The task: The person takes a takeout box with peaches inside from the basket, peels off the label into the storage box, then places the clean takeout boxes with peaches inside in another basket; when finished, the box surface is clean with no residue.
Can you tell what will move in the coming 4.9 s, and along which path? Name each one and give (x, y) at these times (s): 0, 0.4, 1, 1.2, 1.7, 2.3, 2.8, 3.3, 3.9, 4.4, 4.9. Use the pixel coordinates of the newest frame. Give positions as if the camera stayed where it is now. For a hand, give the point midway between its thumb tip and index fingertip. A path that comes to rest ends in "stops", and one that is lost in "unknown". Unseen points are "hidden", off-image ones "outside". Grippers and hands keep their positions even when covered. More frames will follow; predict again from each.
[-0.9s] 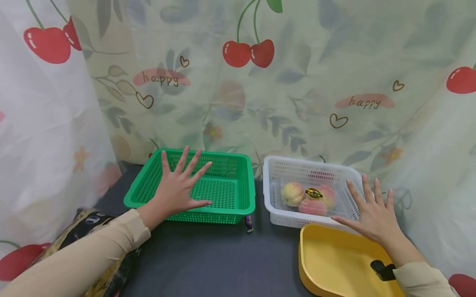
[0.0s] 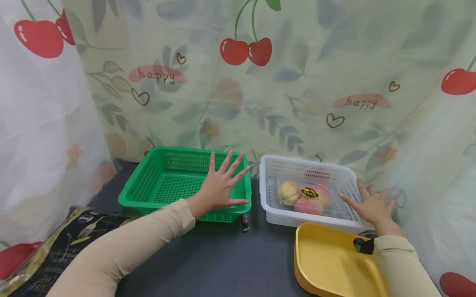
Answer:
clear plastic box of peaches: (306, 197) (306, 197) (306, 197) (306, 197) (306, 197) (306, 197) (308, 198) (309, 197) (312, 195) (313, 191) (317, 188)
black and yellow sticker label: (310, 193) (310, 193) (310, 193) (310, 193) (310, 193) (310, 193) (311, 193) (312, 192) (313, 189) (314, 184) (317, 179)
left hand: (249, 183) (258, 179) (279, 169) (283, 165) (286, 166) (290, 184) (278, 184) (278, 184) (280, 181) (281, 177) (283, 174)
right hand: (347, 184) (357, 197) (361, 198) stops

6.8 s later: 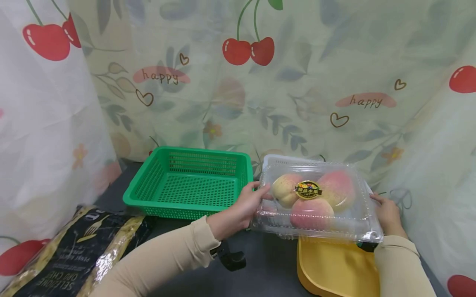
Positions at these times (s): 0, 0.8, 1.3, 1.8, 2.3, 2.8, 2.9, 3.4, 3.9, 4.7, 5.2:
clear plastic box of peaches: (314, 200) (270, 243) (246, 260) (234, 269) (235, 271) (237, 273) stops
black and yellow sticker label: (308, 190) (266, 230) (243, 252) (233, 268) (234, 271) (237, 278) (238, 277) (240, 275) stops
left hand: (264, 181) (225, 209) (205, 227) (192, 249) (195, 257) (195, 253) (196, 252) (201, 247) stops
right hand: (367, 197) (366, 198) (366, 198) (366, 199) (366, 198) (361, 193) (357, 189) (321, 184) (281, 201) (238, 232) (234, 238)

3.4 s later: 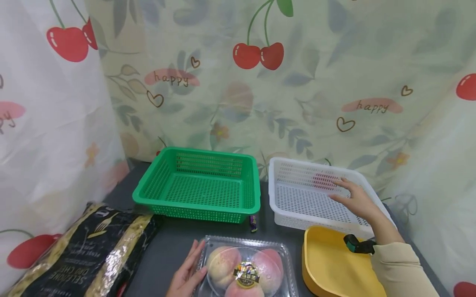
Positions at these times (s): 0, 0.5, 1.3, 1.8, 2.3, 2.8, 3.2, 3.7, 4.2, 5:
right hand: (327, 187) (287, 203) (245, 232) (241, 238) (240, 249) (241, 259) stops

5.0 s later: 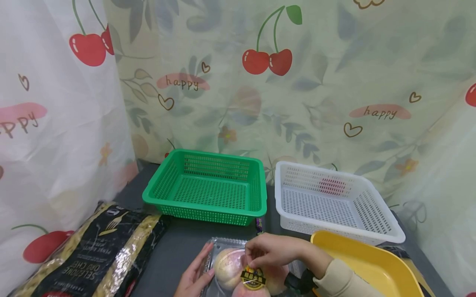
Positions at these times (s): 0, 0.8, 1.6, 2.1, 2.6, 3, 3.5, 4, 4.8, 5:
black and yellow sticker label: (254, 278) (254, 277) (254, 277) (253, 277) (255, 276) (266, 249) (295, 251) (320, 250) (347, 250) (351, 250)
right hand: (250, 262) (251, 262) (254, 261) (255, 262) (258, 261) (268, 242) (297, 241) (324, 243) (350, 246) (354, 245)

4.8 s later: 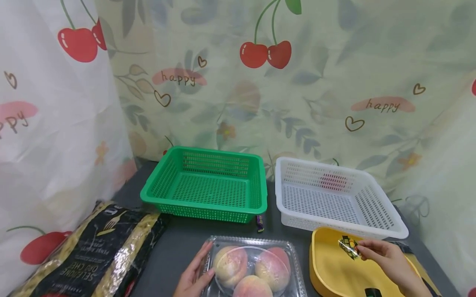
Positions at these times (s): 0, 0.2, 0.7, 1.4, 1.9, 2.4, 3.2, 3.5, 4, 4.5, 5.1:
clear plastic box of peaches: (252, 273) (252, 273) (253, 273) (252, 273) (249, 274) (239, 274) (225, 275) (219, 276) stops
black and yellow sticker label: (349, 247) (353, 248) (360, 253) (359, 280) stops
left hand: (216, 247) (215, 247) (216, 247) (216, 247) (210, 248) (200, 248) (186, 248) (179, 250) (179, 254) (178, 255) (176, 257)
right hand: (352, 242) (357, 242) (361, 244) (361, 245) (360, 243) (339, 225) (297, 206) (285, 196) (265, 178) (255, 177) (255, 185)

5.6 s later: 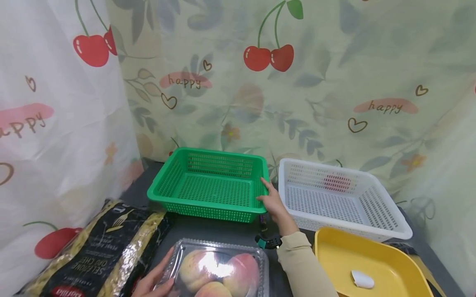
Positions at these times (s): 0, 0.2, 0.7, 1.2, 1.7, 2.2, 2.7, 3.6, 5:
clear plastic box of peaches: (217, 276) (214, 279) (203, 270) (198, 258) (189, 223) (198, 181) (211, 169) (217, 169) hidden
left hand: (177, 254) (172, 259) (159, 250) (152, 236) (143, 205) (157, 168) (177, 154) (193, 151) unknown

